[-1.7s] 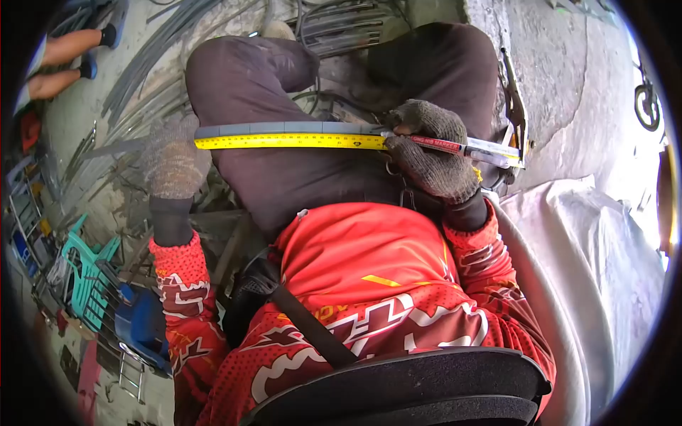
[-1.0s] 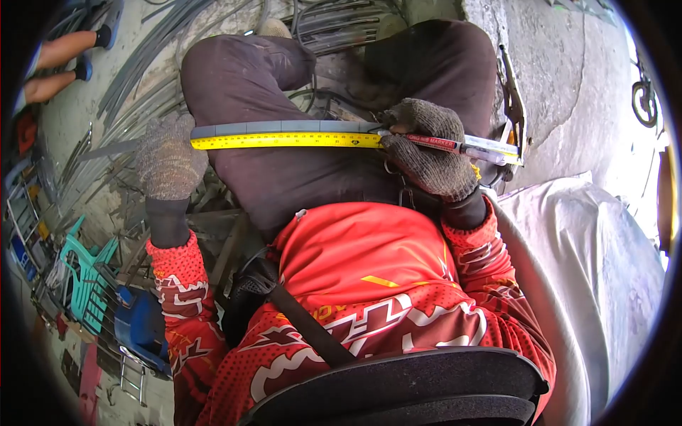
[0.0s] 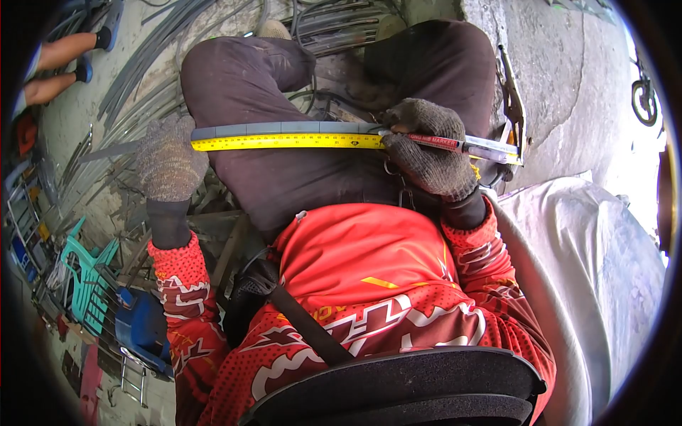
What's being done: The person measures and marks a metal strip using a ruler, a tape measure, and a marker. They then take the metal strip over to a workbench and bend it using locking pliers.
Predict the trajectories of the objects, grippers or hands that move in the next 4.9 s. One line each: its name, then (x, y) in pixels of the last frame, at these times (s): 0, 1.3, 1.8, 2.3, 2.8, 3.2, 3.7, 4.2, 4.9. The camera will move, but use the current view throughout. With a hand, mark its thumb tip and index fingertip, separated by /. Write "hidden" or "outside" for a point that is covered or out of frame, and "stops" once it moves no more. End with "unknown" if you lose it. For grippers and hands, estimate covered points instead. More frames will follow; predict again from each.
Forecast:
grey metal strip: (312, 127) (275, 129) (276, 129) (274, 130) (277, 130) (277, 129) (299, 128) (307, 116) (316, 121)
yellow tape measure: (346, 141) (319, 141) (319, 141) (317, 142) (319, 141) (322, 141) (348, 139) (360, 123) (360, 128)
red marker with clear cap: (448, 145) (403, 137) (401, 136) (401, 136) (403, 136) (390, 154) (426, 148) (453, 124) (437, 119)
metal locking pliers: (513, 101) (509, 104) (508, 102) (507, 102) (508, 102) (509, 103) (538, 96) (534, 85) (531, 81)
right hand: (384, 147)/(394, 132) (337, 142)/(354, 130) (337, 144)/(352, 133) (336, 146)/(349, 131) (337, 143)/(351, 129) (349, 133)/(346, 109) (391, 133)/(382, 102) (421, 110)/(421, 81) (382, 114)/(385, 86)

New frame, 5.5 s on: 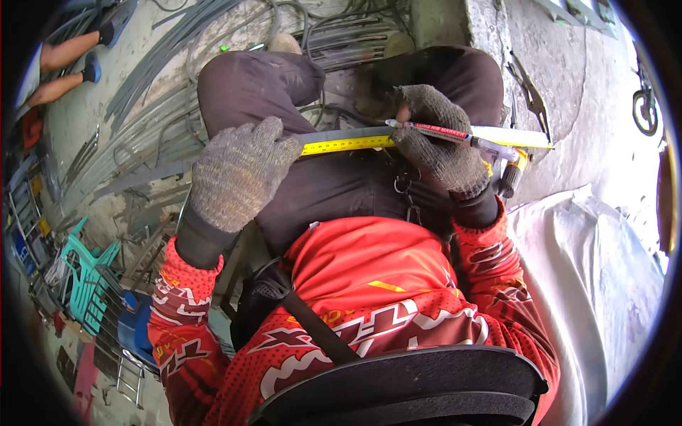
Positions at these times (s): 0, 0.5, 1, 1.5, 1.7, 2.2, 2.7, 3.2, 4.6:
grey metal strip: (336, 134) (336, 133) (331, 134) (329, 135) (329, 137) (368, 145) (384, 163) (373, 161) (356, 146)
yellow tape measure: (375, 142) (373, 141) (368, 142) (366, 143) (366, 144) (473, 145) (467, 159) (407, 168) (391, 159)
red marker with clear cap: (453, 135) (448, 141) (442, 140) (439, 140) (438, 142) (449, 127) (449, 132) (471, 148) (460, 165)
metal locking pliers: (533, 98) (531, 93) (528, 91) (528, 91) (528, 93) (563, 132) (556, 166) (567, 171) (550, 131)
left hand: (284, 157)/(287, 146) (282, 153)/(279, 146) (281, 155)/(275, 150) (279, 157)/(276, 150) (278, 158)/(275, 152) (303, 169)/(307, 158) (301, 184)/(308, 177) (303, 176)/(306, 169) (299, 166)/(298, 159)
right hand: (397, 133)/(399, 103) (392, 139)/(404, 124) (382, 144)/(400, 133) (380, 146)/(398, 134) (380, 150)/(397, 136) (412, 140)/(411, 124) (412, 158)/(418, 140) (422, 154)/(424, 132) (409, 171)/(407, 158)

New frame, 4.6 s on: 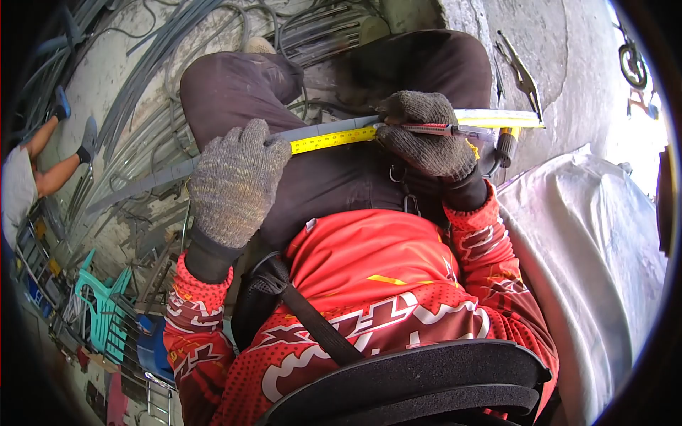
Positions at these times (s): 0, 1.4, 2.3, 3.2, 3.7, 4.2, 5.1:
grey metal strip: (325, 128) (309, 132) (303, 136) (303, 137) (307, 139) (307, 138) (339, 132)
yellow tape measure: (362, 134) (346, 139) (328, 144) (328, 144) (335, 146) (334, 145) (383, 138)
red marker with clear cap: (435, 129) (435, 123) (396, 115) (401, 115) (405, 111) (400, 116) (464, 127)
metal locking pliers: (523, 78) (522, 78) (517, 81) (516, 80) (518, 89) (519, 87) (556, 96)
left hand: (274, 158)/(271, 151) (274, 158)/(273, 151) (273, 156)/(267, 152) (277, 158)/(273, 149) (277, 160)/(275, 150) (273, 161)/(274, 149) (288, 177)/(308, 149)
right hand: (384, 144)/(378, 131) (365, 135)/(377, 116) (343, 140)/(339, 116) (351, 153)/(338, 132) (346, 135)/(353, 124) (347, 141)/(345, 122) (423, 114)/(420, 99)

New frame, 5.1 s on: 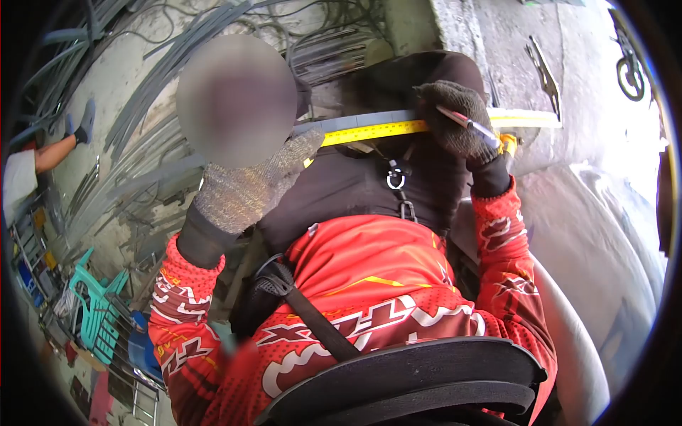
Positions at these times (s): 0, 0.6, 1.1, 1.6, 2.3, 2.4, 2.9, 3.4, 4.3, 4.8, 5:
grey metal strip: (341, 124) (355, 125) (365, 130) (357, 131) (340, 132) stops
yellow tape measure: (384, 130) (396, 132) (405, 137) (400, 138) (384, 136) (380, 137) stops
red marker with clear cap: (464, 121) (456, 130) (456, 138) (457, 139) (444, 131) (435, 135) (435, 115) (438, 118) stops
metal locking pliers: (547, 78) (544, 89) (547, 97) (546, 99) (529, 96) (529, 98) (522, 84) (518, 80) (522, 83) stops
left hand: (289, 165)/(310, 137) (300, 163)/(323, 143) (303, 164)/(319, 147) (266, 173)/(276, 157) (258, 170)/(251, 151) (258, 170)/(251, 153) (258, 171)/(250, 158) (257, 173)/(252, 153) stops
right hand: (423, 110)/(420, 95) (427, 112)/(422, 100) (428, 117)/(424, 103) (429, 118)/(426, 105) (416, 119)/(410, 95) (405, 127)/(398, 103) (392, 118)/(392, 106) (389, 130)/(394, 116) (387, 137)/(386, 116) stops

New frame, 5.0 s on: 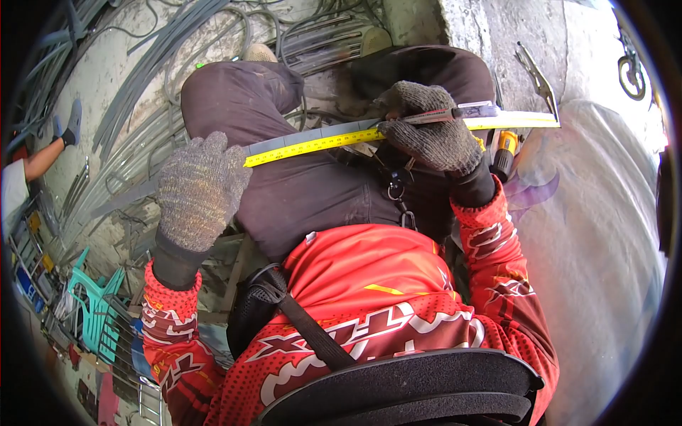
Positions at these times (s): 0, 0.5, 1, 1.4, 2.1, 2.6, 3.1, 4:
grey metal strip: (332, 129) (328, 128) (313, 132) (309, 135) (310, 136) (311, 135) (312, 136) (376, 123)
yellow tape measure: (371, 134) (373, 133) (347, 137) (342, 140) (342, 141) (343, 141) (357, 138) (417, 126)
red marker with clear cap: (437, 115) (446, 109) (419, 103) (408, 100) (406, 102) (406, 101) (416, 102) (464, 121)
metal locking pliers: (540, 81) (542, 80) (541, 79) (539, 79) (541, 82) (539, 79) (544, 82) (575, 83)
left hand: (240, 177)/(234, 152) (239, 177)/(234, 151) (241, 174)/(233, 153) (243, 175)/(232, 155) (246, 177)/(235, 157) (246, 177)/(236, 153) (247, 177)/(237, 155) (339, 157)/(328, 146)
right hand: (383, 134)/(384, 111) (389, 120)/(396, 107) (359, 127)/(364, 114) (352, 133)/(352, 118) (348, 129)/(342, 108) (351, 133)/(346, 115) (358, 118)/(353, 96) (431, 108)/(426, 88)

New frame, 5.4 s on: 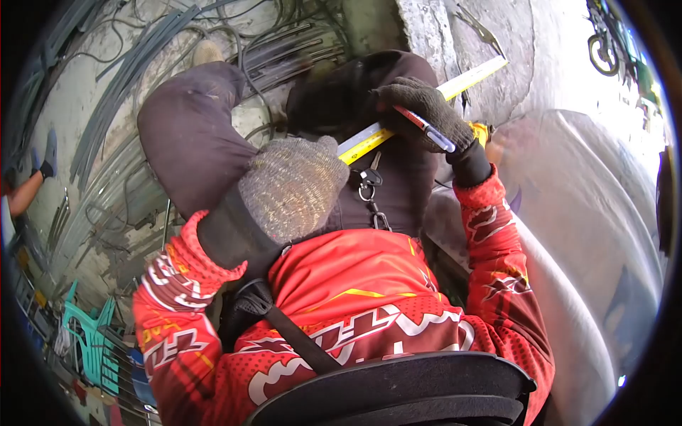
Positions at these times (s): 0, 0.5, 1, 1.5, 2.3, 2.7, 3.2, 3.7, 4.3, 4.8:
grey metal strip: (352, 142) (350, 136) (346, 137) (346, 134) (344, 134) (345, 134) (343, 133) (343, 133) (314, 154) (299, 158)
yellow tape measure: (378, 137) (390, 122) (384, 127) (369, 134) (361, 139) (360, 138) (358, 138) (358, 138) (354, 141) (335, 149)
red marker with clear cap: (421, 125) (473, 103) (453, 116) (437, 127) (422, 118) (421, 117) (419, 116) (418, 116) (427, 111) (410, 119)
metal locking pliers: (482, 31) (480, 25) (491, 29) (503, 34) (502, 33) (503, 34) (501, 31) (501, 31) (499, 32) (493, 28)
left hand: (334, 181)/(323, 171) (313, 170)/(311, 162) (313, 175)/(327, 152) (314, 169)/(333, 148) (316, 170)/(334, 145) (315, 170)/(332, 145) (312, 167)/(329, 147) (311, 167)/(328, 146) (278, 202)/(290, 177) (262, 204)/(269, 185)
right hand: (389, 119)/(382, 99) (432, 92)/(426, 75) (408, 112)/(407, 93) (385, 135)/(382, 105) (375, 132)/(373, 116) (373, 133)/(373, 116) (371, 134)/(379, 122) (371, 132)/(378, 122) (377, 126)/(386, 115) (360, 138)/(367, 125)

